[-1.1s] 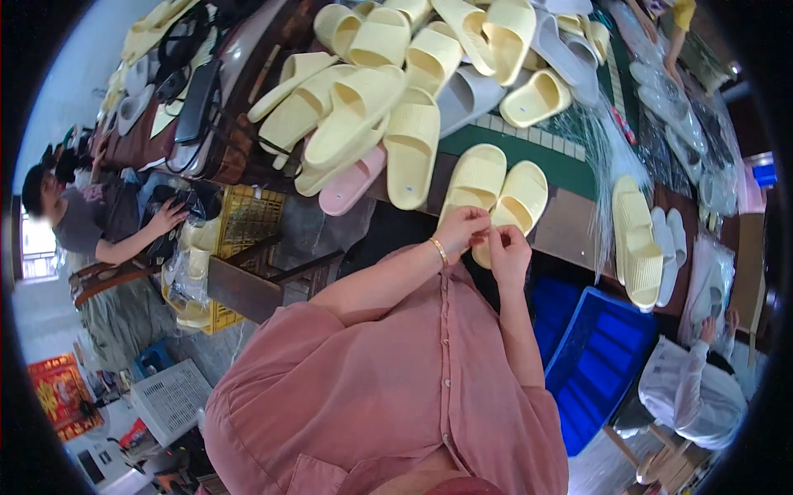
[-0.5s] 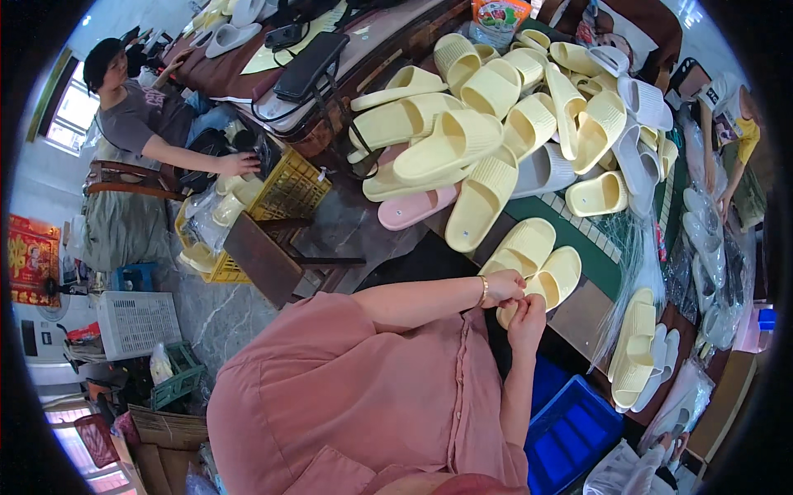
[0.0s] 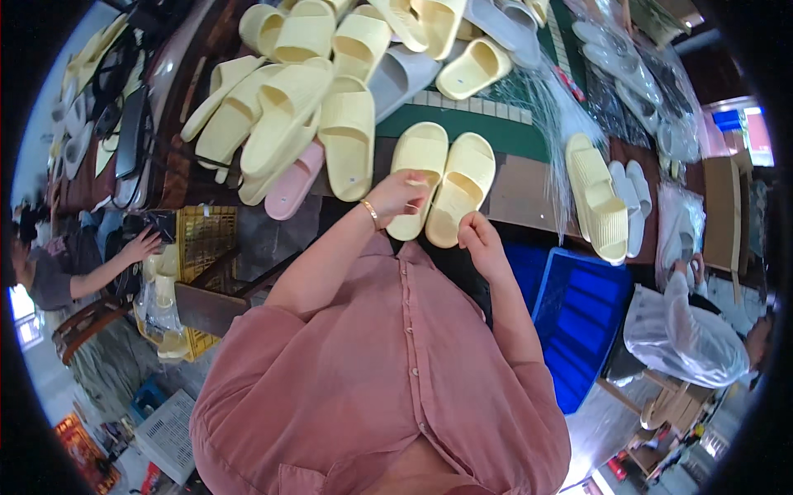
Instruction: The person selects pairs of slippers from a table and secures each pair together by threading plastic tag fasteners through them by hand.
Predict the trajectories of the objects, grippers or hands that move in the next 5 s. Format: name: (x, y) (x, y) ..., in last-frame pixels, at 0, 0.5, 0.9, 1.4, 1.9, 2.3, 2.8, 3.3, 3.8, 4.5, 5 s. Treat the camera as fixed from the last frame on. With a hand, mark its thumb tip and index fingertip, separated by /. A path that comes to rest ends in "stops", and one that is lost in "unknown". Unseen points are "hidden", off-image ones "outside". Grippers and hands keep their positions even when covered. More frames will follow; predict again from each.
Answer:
pair of pale yellow slippers: (441, 183) (445, 178) (437, 179) outside outside stops
pale yellow ribbed slipper: (602, 210) (602, 210) (602, 210) (602, 210) (605, 213) (614, 201) (448, 175) (403, 153) (433, 177) (422, 183) (423, 180)
pale yellow ribbed slipper: (587, 171) (587, 171) (587, 171) (587, 171) (587, 173) (599, 162) (497, 194) (509, 204) (481, 197) (481, 186) (481, 186)
left hand: (427, 188)/(426, 185) (446, 182)/(434, 182) (448, 175)/(435, 176) outside (420, 220)/(426, 207) (402, 208)/(405, 195) (408, 180)/(413, 173) (364, 148)/(359, 145) (425, 169)/(419, 136) (406, 213)/(407, 193) (416, 219)/(418, 198)
right hand: (462, 227)/(461, 230) (485, 224)/(481, 224) (488, 216)/(485, 217) (492, 218)/(489, 220) (610, 207)/(635, 212) (627, 214)/(649, 224) (511, 197)/(542, 173) (544, 212)/(563, 183) (485, 196)/(510, 164) (514, 178)/(524, 159) (549, 173)/(554, 174)

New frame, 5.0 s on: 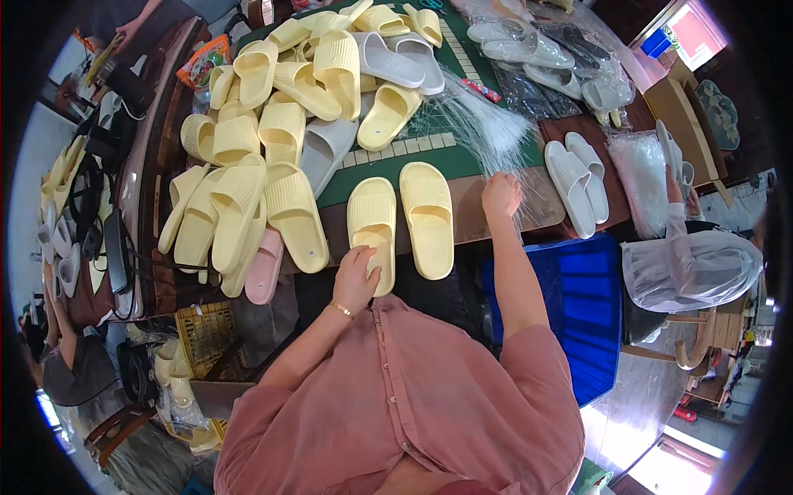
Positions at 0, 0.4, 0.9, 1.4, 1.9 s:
pale yellow ribbed slipper: (428, 219) (428, 219) (428, 219) (417, 240) (417, 243)
thin clear plastic tag fastener: hidden hidden (462, 213) (479, 207) (490, 195)
left hand: (377, 269)/(373, 250) (403, 242)/(389, 233) (415, 213)/(397, 227) (402, 234)/(385, 249) (397, 254)/(383, 246)
right hand: (492, 182)/(497, 180) (494, 182)/(499, 181) (463, 205)/(465, 206) (474, 194)/(474, 194) (494, 176)/(493, 177)

